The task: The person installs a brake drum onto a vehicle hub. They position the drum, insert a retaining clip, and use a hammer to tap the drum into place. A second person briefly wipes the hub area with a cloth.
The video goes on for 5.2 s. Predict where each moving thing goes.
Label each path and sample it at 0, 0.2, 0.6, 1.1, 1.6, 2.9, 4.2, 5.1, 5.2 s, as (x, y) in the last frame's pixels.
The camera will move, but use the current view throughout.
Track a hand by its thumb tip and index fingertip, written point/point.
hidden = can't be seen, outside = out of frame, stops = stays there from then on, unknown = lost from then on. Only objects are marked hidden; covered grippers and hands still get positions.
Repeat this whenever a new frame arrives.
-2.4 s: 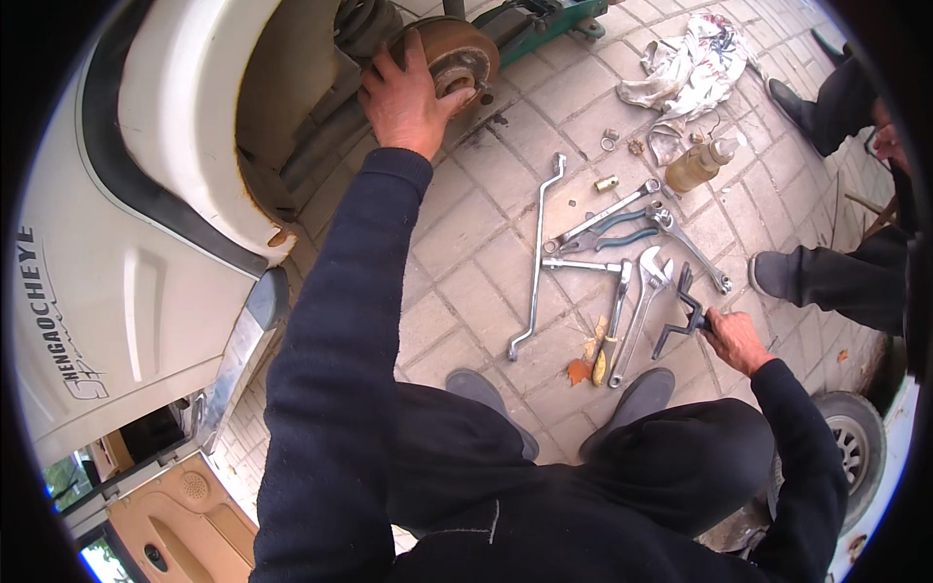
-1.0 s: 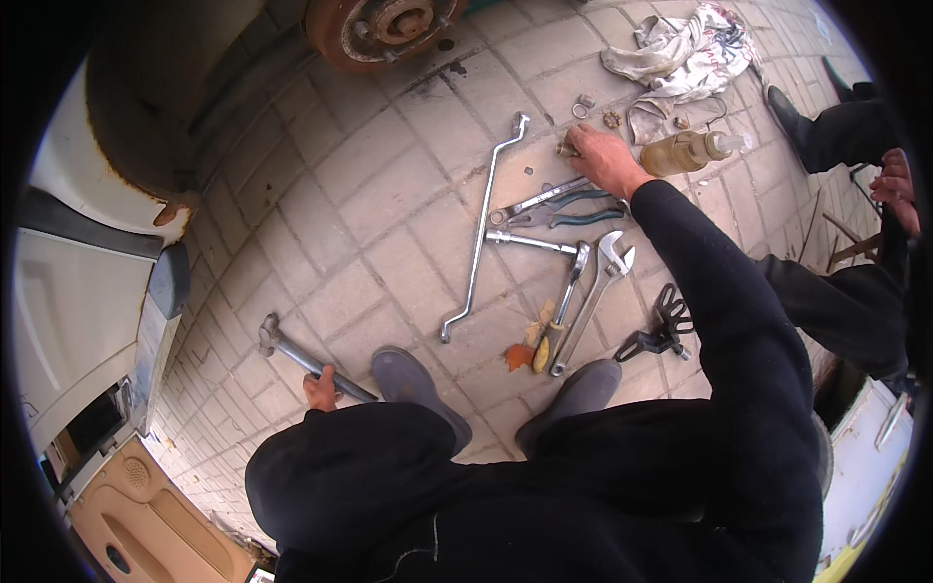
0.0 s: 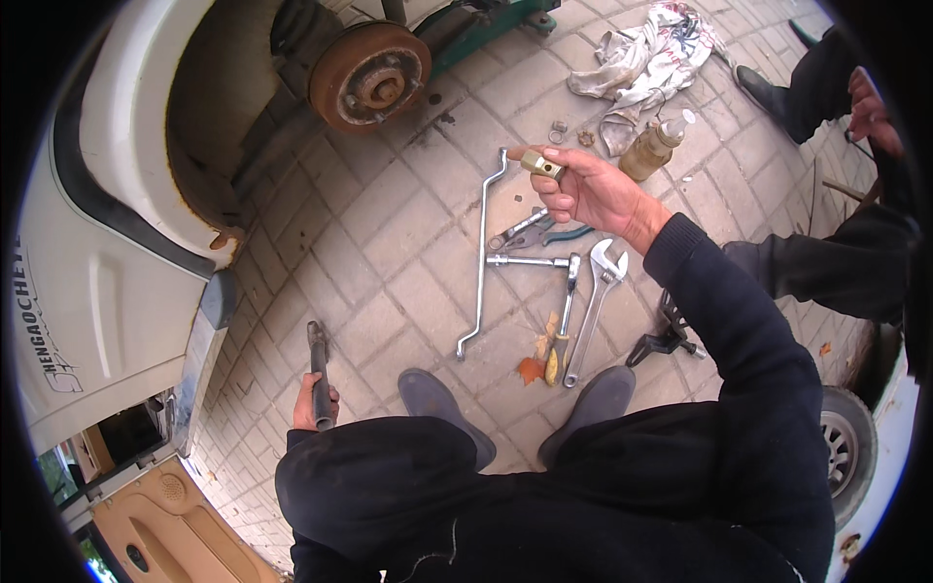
ball-peen hammer with steel handle: (318, 364) (318, 354) (316, 307) (394, 296) (492, 176) (407, 184) (396, 170) (408, 177) (409, 177)
small brass-colored socket: (542, 165) (541, 177) (671, 219) (680, 214) stops
left hand: (315, 371)/(326, 387) (312, 356)/(322, 372) (303, 313)/(311, 342) (387, 305)/(384, 327) (531, 205)/(489, 187) (360, 86)/(328, 56) stops
right hand: (547, 149)/(511, 158) (543, 168)/(521, 178) (657, 221)/(665, 218) (670, 210)/(685, 201) (471, 113)/(474, 138) (387, 166)/(396, 173) (381, 161)/(391, 167) (388, 169)/(398, 173) (388, 169)/(398, 174)

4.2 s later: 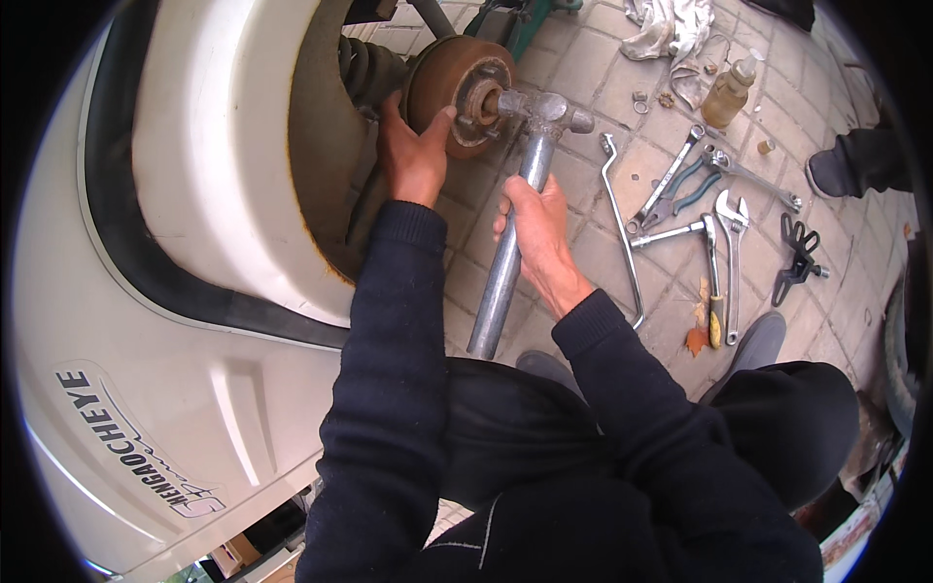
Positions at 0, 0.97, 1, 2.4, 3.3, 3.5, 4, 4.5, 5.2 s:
ball-peen hammer with steel handle: (529, 182) (542, 185) (544, 185) (589, 260) stops
left hand: (452, 109)/(400, 91) (448, 110)/(397, 93) (449, 110)/(397, 93) (450, 110)/(388, 102) (482, 111)/(381, 90) (484, 106)/(385, 86) (489, 99)/(394, 76) (486, 113)/(392, 80) (484, 115)/(393, 81)
right hand: (514, 177)/(525, 180) (520, 183)/(530, 185) (520, 184)/(531, 185) (535, 244)/(541, 243) (568, 251)/(572, 248) (591, 234)/(595, 232) (682, 194)/(669, 175) (681, 189)/(671, 179) (689, 194)/(675, 177)

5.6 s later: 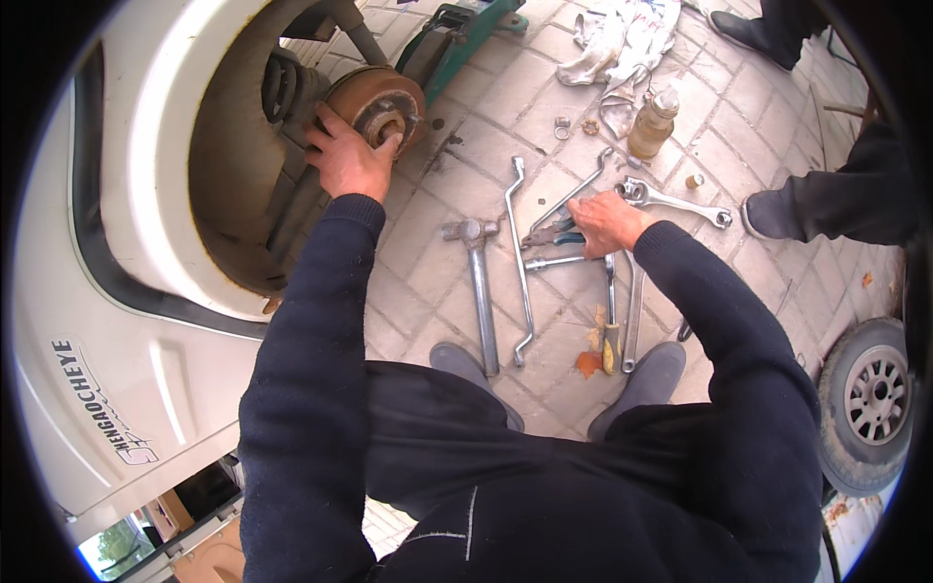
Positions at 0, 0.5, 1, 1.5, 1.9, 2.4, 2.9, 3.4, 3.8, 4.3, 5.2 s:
teal-handled pliers: (561, 232) (446, 163) (398, 172) (397, 184) (395, 154) (384, 155) (381, 153) (348, 117) (358, 113) (355, 130) (354, 131)
left hand: (396, 139)/(318, 105) (364, 145)/(321, 145) (385, 200)/(352, 178) (366, 169)/(358, 183) (357, 133)/(347, 161) (356, 124)/(342, 122) (366, 128)/(362, 129) (332, 73)/(340, 90) (361, 68)/(363, 74) (350, 62)/(352, 63) (335, 55)/(335, 57)
right hand: (589, 244)/(583, 212) (444, 195)/(444, 191) (386, 159)/(354, 195) (388, 160)/(347, 198) (439, 168)/(454, 132) (443, 177)/(436, 155) (442, 166)/(444, 144) (422, 135)/(426, 117) (424, 125)/(425, 114) (417, 123)/(420, 109) (414, 118)/(415, 108)

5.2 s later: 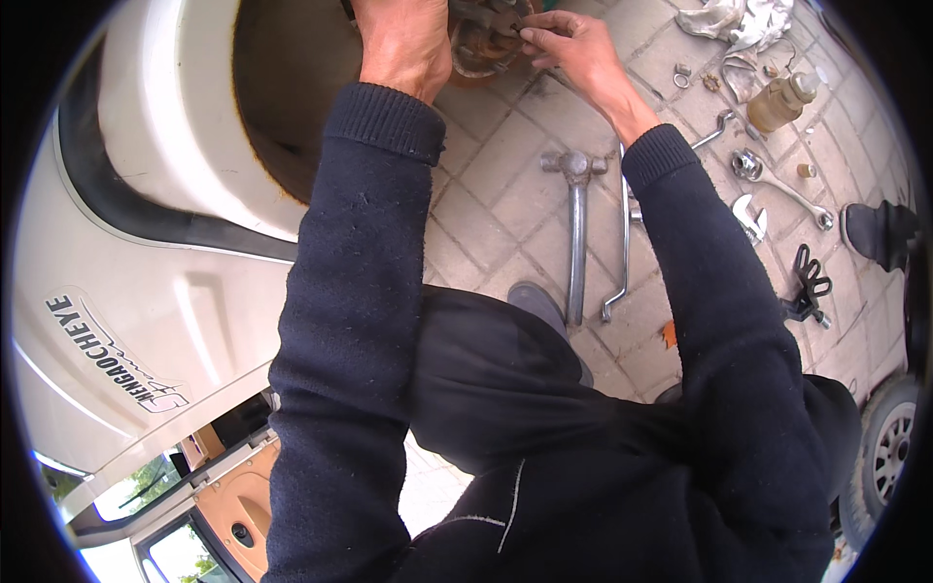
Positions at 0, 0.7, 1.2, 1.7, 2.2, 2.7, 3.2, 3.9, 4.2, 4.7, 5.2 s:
ball-peen hammer with steel handle: (577, 229) (577, 229) (577, 229) (577, 229) (577, 229) (577, 229) (577, 229) (578, 223) (583, 164) (549, 144) (570, 140)
teal-handled pliers: (478, 17) (474, 0) (482, 5) (474, 32) (479, 31) (484, 30) (489, 28) (494, 9) (495, 12) (495, 6) (505, 2)
right hand: (525, 29)/(524, 20) (524, 32)/(519, 27) (528, 32)/(524, 27) (536, 30)/(532, 27) (544, 25)/(545, 20) (546, 30)/(545, 25) (556, 60)/(566, 52) (562, 221)/(567, 227) (559, 174)/(566, 180) (521, 144)/(529, 151) (536, 138)/(544, 150)

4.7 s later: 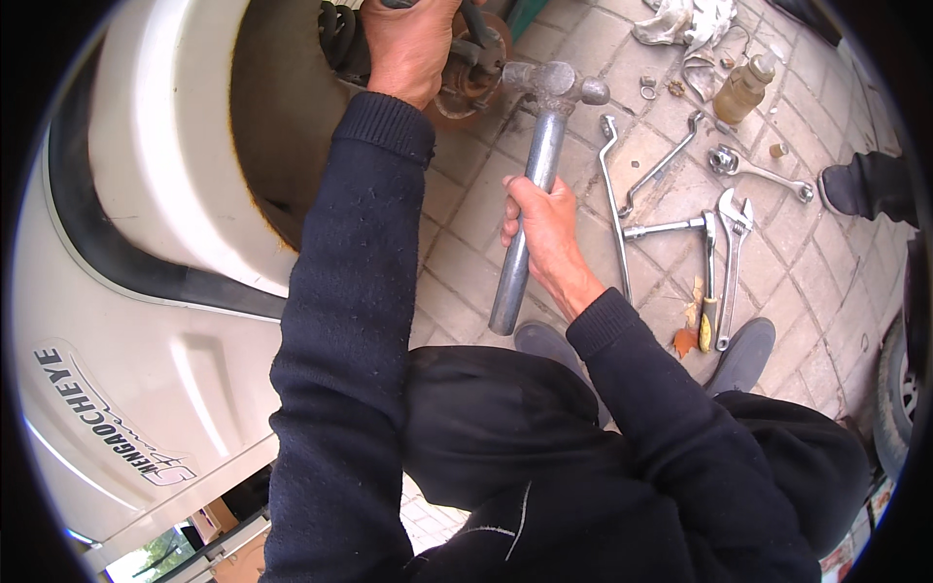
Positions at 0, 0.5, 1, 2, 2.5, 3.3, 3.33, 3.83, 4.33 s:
ball-peen hammer with steel handle: (538, 175) (557, 167) (542, 170) (548, 163) (651, 182) (647, 180) (648, 180) (654, 172) (716, 182)
teal-handled pliers: (472, 41) (482, 36) (478, 38) (486, 43) (568, 120) (546, 71) (546, 71) (546, 68) (569, 73)
left hand: outside outside outside outside (656, 193)/(666, 184) (641, 85)/(641, 80) (641, 86)/(642, 79) (638, 80)/(637, 66) (627, 73)/(620, 65)
right hand: (510, 180)/(518, 186) (523, 171)/(533, 182) (520, 173)/(531, 181) (525, 163)/(531, 172) (641, 163)/(628, 167) (624, 177)/(622, 183) (624, 177)/(622, 183) (629, 176)/(629, 182) (671, 208)/(678, 218)

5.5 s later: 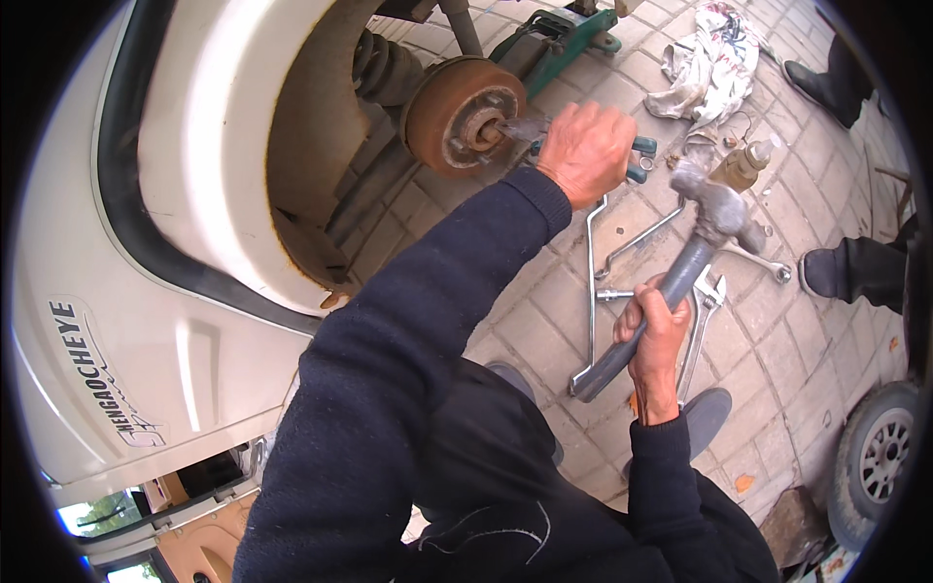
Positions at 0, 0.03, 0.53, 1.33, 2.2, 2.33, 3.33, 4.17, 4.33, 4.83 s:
ball-peen hammer with steel handle: (682, 274) (672, 270) (674, 275) (680, 280) (701, 268) (700, 264) (700, 262) (710, 258) (695, 264) (543, 324)
teal-handled pliers: (571, 143) (573, 143) (566, 142) (566, 141) (580, 159) (582, 162) (582, 165) (639, 165) (649, 167) (505, 234)
left hand: (622, 151)/(615, 142) (623, 151)/(615, 142) (620, 151)/(613, 141) (615, 152)/(610, 142) (618, 187)/(615, 172) (619, 191)/(615, 178) (610, 200)/(609, 185) (645, 185)/(639, 166) (658, 184)/(638, 161) (543, 225)/(518, 232)
right hand: (645, 285)/(647, 293) (638, 286)/(641, 293) (639, 283)/(638, 294) (633, 283)/(632, 295) (667, 274)/(668, 283) (665, 274)/(667, 284) (666, 273)/(669, 281) (681, 264)/(683, 270) (667, 267)/(669, 274) (533, 336)/(540, 344)

